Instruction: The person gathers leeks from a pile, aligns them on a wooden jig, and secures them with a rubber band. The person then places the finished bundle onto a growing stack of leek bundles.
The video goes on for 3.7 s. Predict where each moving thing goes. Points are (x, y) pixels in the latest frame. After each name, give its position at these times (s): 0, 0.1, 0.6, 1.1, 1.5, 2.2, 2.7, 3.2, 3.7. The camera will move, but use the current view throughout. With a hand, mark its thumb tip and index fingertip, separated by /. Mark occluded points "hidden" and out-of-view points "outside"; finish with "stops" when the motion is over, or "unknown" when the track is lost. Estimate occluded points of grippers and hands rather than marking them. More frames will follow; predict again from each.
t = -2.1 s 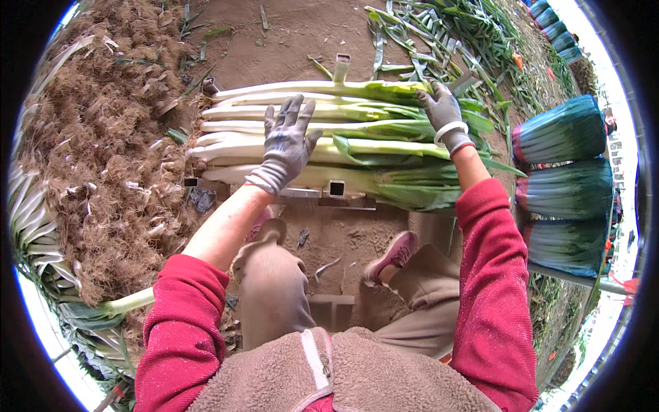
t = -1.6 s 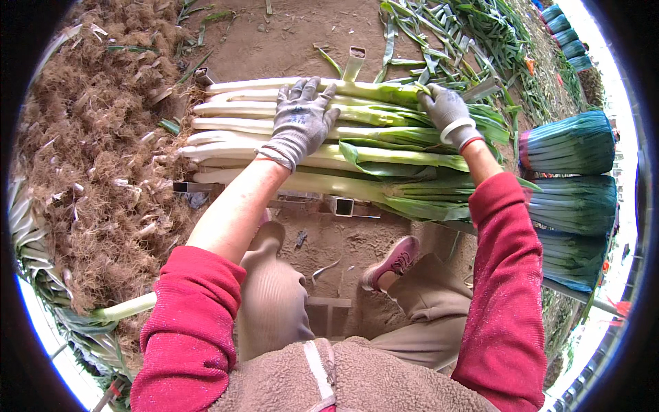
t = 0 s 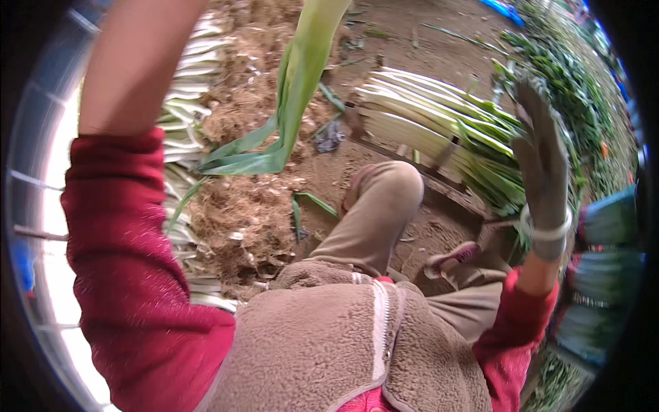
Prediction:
thick leek with long green leaves: (312, 46) (329, 49) (602, 190) (468, 124) (443, 134) (440, 143) (455, 153) (440, 145) (439, 145)
left hand: outside outside (548, 7)/(542, 17) (426, 101)/(431, 104) (400, 114)/(407, 121) (411, 132)/(404, 119) (401, 134)/(400, 117) (411, 135)/(408, 124) (424, 141)/(419, 131)
right hand: (514, 150)/(520, 110) (525, 128)/(535, 79) unknown

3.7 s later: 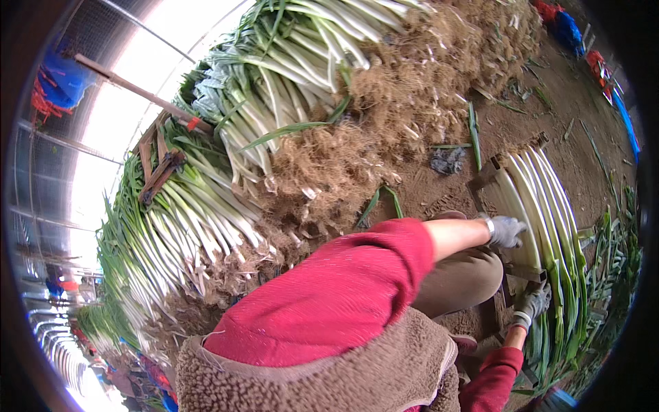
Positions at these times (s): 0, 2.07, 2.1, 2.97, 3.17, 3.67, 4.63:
small bunch of leeks: (245, 139) (245, 139) (245, 139) (255, 123) (234, 112) (291, 79) hidden
left hand: (520, 244)/(523, 230) (258, 169)/(263, 146) (262, 167)/(269, 144) (266, 126)/(266, 115) (248, 121)/(255, 108) unknown
right hand: (531, 284)/(543, 279) (487, 241)/(489, 229) (487, 241)/(489, 229) (475, 233)/(480, 226) (467, 230)/(474, 221) (257, 156)/(391, 48) unknown

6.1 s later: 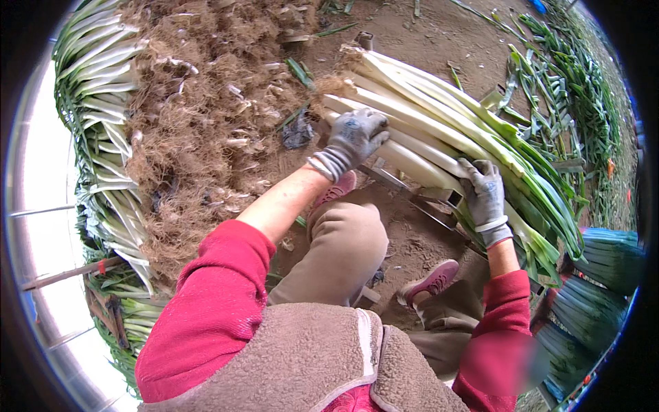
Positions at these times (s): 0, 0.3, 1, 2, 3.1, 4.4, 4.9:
small bunch of leeks: (443, 134) (441, 131) (451, 134) (443, 131) (447, 142) (449, 148) (449, 148)
left hand: (388, 135)/(383, 123) (379, 122)/(374, 114) (372, 91)/(368, 90) (367, 116)/(375, 103) (397, 103)/(403, 87) (417, 109)/(420, 95) (420, 114)/(426, 101)
right hand: (468, 183)/(463, 161) (470, 158)/(473, 139) (449, 148)/(451, 133) (480, 143)/(473, 126) (471, 144)/(472, 140) (541, 242)/(542, 244) (555, 206)/(560, 189)

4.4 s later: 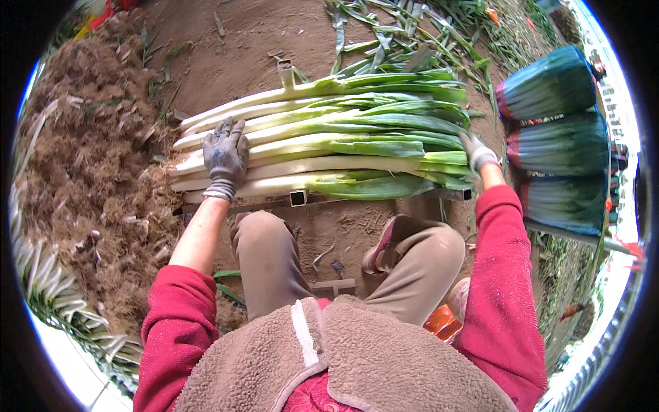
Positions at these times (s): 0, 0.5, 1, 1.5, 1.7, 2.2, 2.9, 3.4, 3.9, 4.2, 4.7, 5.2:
small bunch of leeks: (314, 139) (314, 139) (314, 139) (285, 130) (278, 134) (294, 122) stops
handful of leeks with roots: hidden hidden hidden hidden hidden hidden (169, 379) (169, 379) (169, 382) (167, 375) (168, 397) (167, 380)
left hand: (244, 137)/(240, 121) (249, 137)/(248, 122) (248, 132)/(246, 118) (184, 166)/(183, 149) (177, 166)/(177, 157) (210, 161)/(206, 145) (239, 142)/(237, 134) (220, 285)/(205, 274) (173, 371)/(174, 370) (166, 362)/(174, 359) (165, 392)/(166, 387) (162, 368)/(160, 360)
right hand: (460, 134)/(464, 132) (429, 107)/(425, 86) (315, 132)/(312, 107) (327, 144)/(313, 125) (326, 142)/(307, 123) (315, 141)/(314, 136) (320, 126)/(315, 111) (332, 107)/(330, 88) (317, 96)/(312, 80) (262, 188)/(252, 165) (298, 187)/(288, 169) (264, 249)/(249, 233)

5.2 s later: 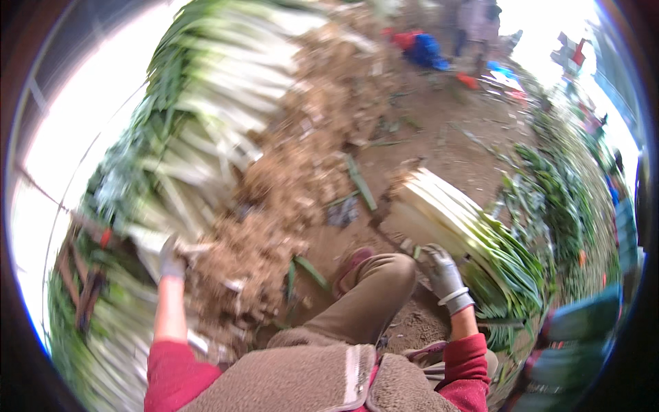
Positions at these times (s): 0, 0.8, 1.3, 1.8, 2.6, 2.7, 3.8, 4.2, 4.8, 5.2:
handful of leeks with roots: (154, 245) (370, 271) (431, 274) (482, 245) (606, 251) (596, 218) (468, 209) (463, 209) (472, 215) (474, 218)
left hand: (172, 236)/(178, 233) (438, 247)/(462, 253) (439, 275)/(447, 228) (514, 216)/(513, 182) outside (407, 37)/(415, 44) (394, 178)/(395, 171) (400, 179)/(398, 172) (413, 184)/(414, 181) (419, 191)/(417, 190)
right hand: (424, 265)/(425, 250) (457, 254)/(455, 235) (508, 239)/(490, 226) (498, 244)/(521, 188) unknown

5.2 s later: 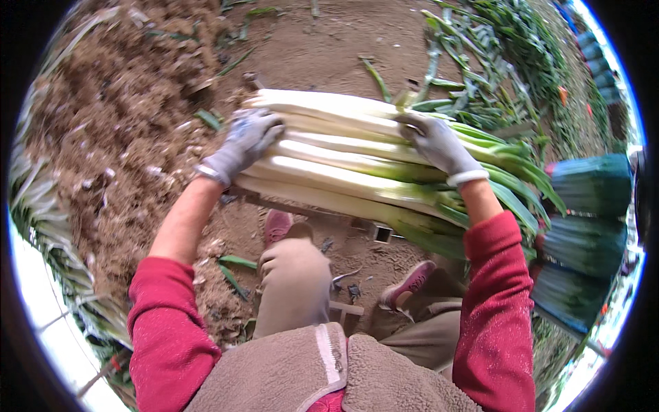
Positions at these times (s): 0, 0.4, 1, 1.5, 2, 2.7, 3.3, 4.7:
handful of leeks with roots: (386, 132) (414, 140) (441, 153) (395, 139) stops
bunch of three leeks: hidden hidden hidden hidden hidden (133, 374) (134, 360) outside
left hand: (276, 129)/(276, 124) (272, 121)/(267, 107) (317, 126)/(316, 105) (338, 128)/(326, 105) (349, 125)/(338, 109) (243, 261)/(234, 245) (146, 344)/(143, 346) (169, 373)/(178, 359)
right hand: (400, 129)/(394, 119) (378, 132)/(376, 127) (475, 149)/(473, 153) (517, 166)/(517, 164) (465, 134)/(463, 117) (427, 110)/(432, 95) (459, 136)/(462, 118) (259, 321)/(239, 307)

